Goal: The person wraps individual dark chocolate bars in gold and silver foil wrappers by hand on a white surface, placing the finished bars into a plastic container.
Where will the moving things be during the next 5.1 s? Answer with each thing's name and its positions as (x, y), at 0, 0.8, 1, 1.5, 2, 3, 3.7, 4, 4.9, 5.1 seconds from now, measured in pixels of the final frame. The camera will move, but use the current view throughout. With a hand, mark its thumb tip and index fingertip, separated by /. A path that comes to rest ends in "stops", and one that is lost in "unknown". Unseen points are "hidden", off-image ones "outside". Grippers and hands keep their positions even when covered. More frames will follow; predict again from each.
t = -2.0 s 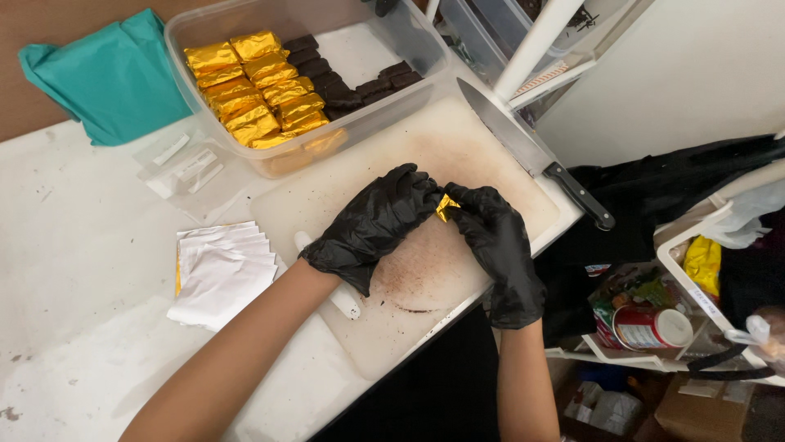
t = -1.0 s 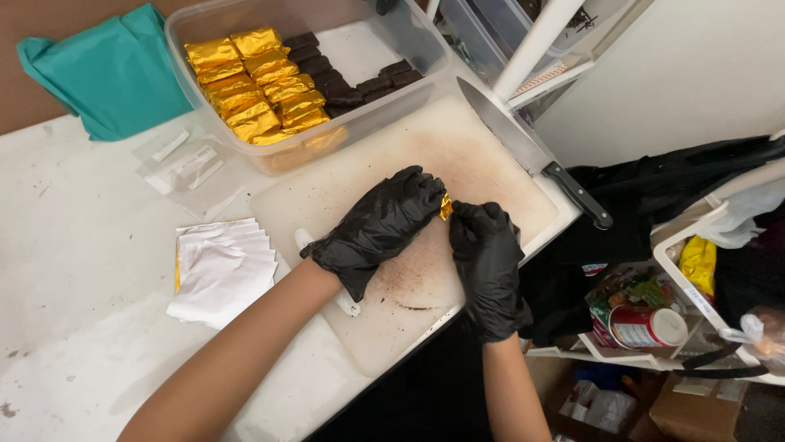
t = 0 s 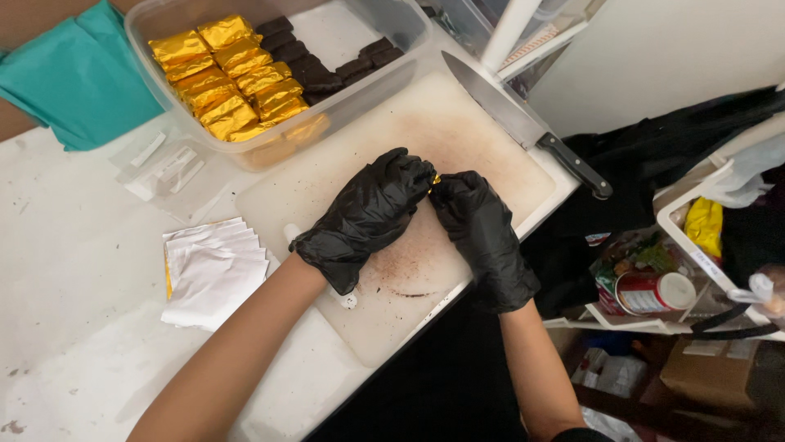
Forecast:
gold foil-wrapped chocolate bar: (434, 180) (434, 186) (435, 188) (436, 184) (433, 159) (435, 172) (439, 173) (437, 182) (445, 188) (439, 180)
left hand: (435, 196)/(430, 154) (431, 209)/(420, 156) (433, 218)/(429, 162) (433, 186)/(431, 151) (437, 178)/(423, 135) (441, 172)/(432, 150) (436, 174)/(436, 162) (436, 180)/(439, 170) (429, 185)/(444, 158) (413, 170)/(435, 150)
right hand: (429, 194)/(442, 176) (437, 203)/(444, 185) (449, 199)/(453, 182) (449, 178)/(442, 157) (443, 155)/(444, 142) (433, 171)/(442, 154) (444, 168)/(456, 140) (447, 169)/(449, 145) (445, 171)/(446, 147) (432, 187)/(442, 152)

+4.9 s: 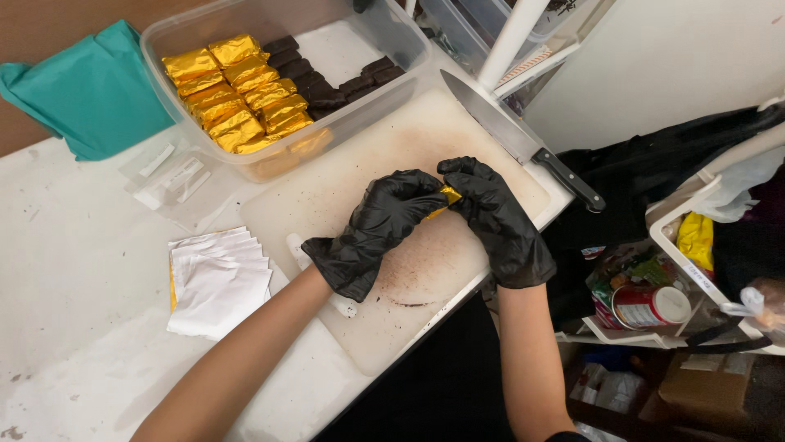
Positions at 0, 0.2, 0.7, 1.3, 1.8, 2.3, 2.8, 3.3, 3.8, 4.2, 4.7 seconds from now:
gold foil-wrapped chocolate bar: (443, 201) (436, 193) (430, 192) (427, 194) (422, 172) stops
left hand: (427, 198)/(442, 172) (412, 184)/(433, 165) (438, 182)/(434, 183) (429, 185)/(425, 172) (424, 167)/(401, 137) (436, 198)/(430, 159) (429, 208)/(427, 169) (427, 190)/(421, 161) (433, 182)/(415, 158) (424, 183)/(411, 160) (419, 196)/(418, 162)
right hand: (443, 184)/(443, 162) (430, 200)/(440, 167) (430, 196)/(440, 165) (427, 180)/(422, 179) (421, 194)/(436, 165) (426, 185)/(444, 170) (427, 180)/(443, 157) (441, 180)/(433, 167) (432, 181)/(425, 177) (427, 179)/(427, 174) (436, 179)/(429, 167)

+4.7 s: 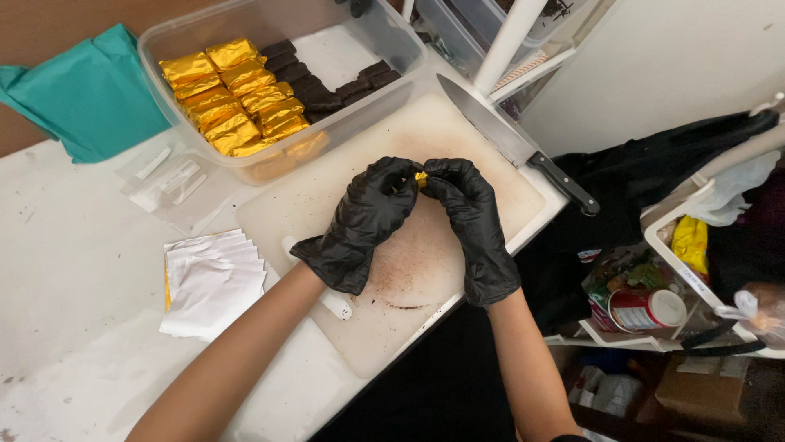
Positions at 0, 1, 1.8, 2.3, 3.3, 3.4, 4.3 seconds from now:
gold foil-wrapped chocolate bar: (421, 179) (415, 176) (407, 167) (385, 141) (329, 39) (326, 37) (320, 34)
left hand: (417, 197)/(416, 163) (425, 173)/(414, 150) (395, 167)/(399, 142) (386, 167)/(385, 152) (381, 158)/(396, 144) (381, 157)/(397, 145) (396, 128)/(411, 137)
right hand: (433, 181)/(425, 168) (418, 187)/(430, 159) (408, 177)/(422, 157) (389, 164)/(390, 123) (325, 41)/(351, 32) (328, 35)/(348, 28) (396, 194)/(390, 177)

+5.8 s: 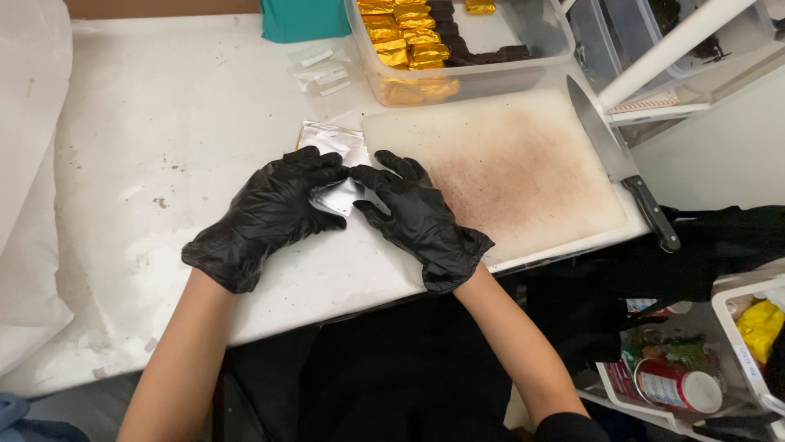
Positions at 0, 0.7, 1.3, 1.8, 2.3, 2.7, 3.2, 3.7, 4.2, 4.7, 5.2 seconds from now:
silver foil wrapper sheet: (334, 172) (338, 180) (338, 174) (342, 178) (342, 178) (345, 186) (347, 185) (362, 184) (456, 181) (531, 174) (522, 173)
left hand: (343, 226)/(345, 172) (338, 198)/(344, 162) (355, 240)/(358, 171) (331, 203)/(342, 178) (328, 202)/(337, 169) (340, 220)/(345, 170) (351, 214)/(344, 166) (357, 188)/(360, 172) (434, 175)/(444, 166) (501, 138)/(508, 131) (501, 181)/(512, 174)
right hand: (366, 205)/(358, 172) (360, 200)/(364, 159) (368, 203)/(362, 166) (365, 208)/(353, 174) (341, 231)/(343, 169) (342, 229)/(343, 158) (341, 236)/(356, 150) (402, 183)/(383, 157) (485, 178)/(485, 181) (551, 199)/(553, 190) (538, 199)/(534, 180)

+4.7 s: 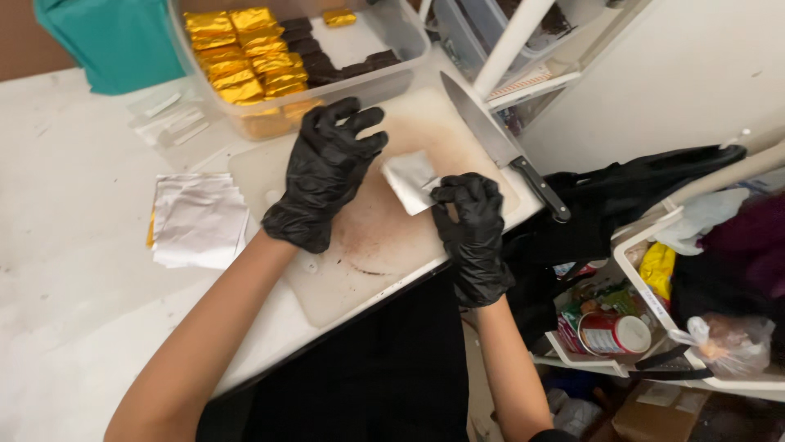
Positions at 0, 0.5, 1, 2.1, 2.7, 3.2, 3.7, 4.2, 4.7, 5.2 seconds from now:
dark chocolate bar: hidden hidden hidden hidden hidden hidden hidden (401, 106) (399, 177) (401, 177)
left hand: (376, 150)/(382, 141) (389, 191)/(398, 182) (392, 200)/(403, 192) (373, 206)/(400, 182) (372, 168)/(380, 155) (370, 160)/(372, 147) (380, 165)/(380, 139) (395, 182)/(390, 156) (367, 164)/(375, 151) (388, 180)/(369, 159)
right hand: (439, 200)/(436, 192) (430, 200)/(421, 184) (441, 202)/(427, 177) (430, 204)/(416, 184) (397, 35)/(386, 25) (349, 54)/(357, 40) (354, 48)/(364, 35) (396, 106)/(393, 75) (404, 182)/(402, 162) (413, 164)/(417, 139)

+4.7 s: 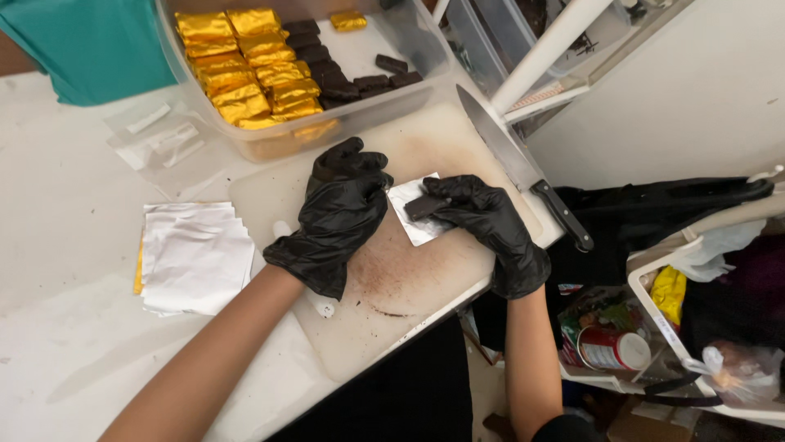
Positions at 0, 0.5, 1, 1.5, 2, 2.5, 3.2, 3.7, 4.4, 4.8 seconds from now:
left hand: (387, 188)/(394, 172) (408, 205)/(387, 180) (404, 188)/(387, 176) (409, 215)/(393, 178) (410, 195)/(401, 172) (419, 175)/(421, 173) (420, 178)/(415, 179) (418, 179)/(416, 177) (426, 182)/(426, 171) (429, 195)/(430, 174)
right hand: (433, 213)/(429, 189) (436, 189)/(441, 162) (429, 185)/(441, 174) (427, 184)/(437, 185) (448, 192)/(453, 185) (451, 187)/(457, 182) (451, 186)/(465, 175) (442, 205)/(448, 180) (446, 201)/(453, 166) (444, 206)/(446, 181)

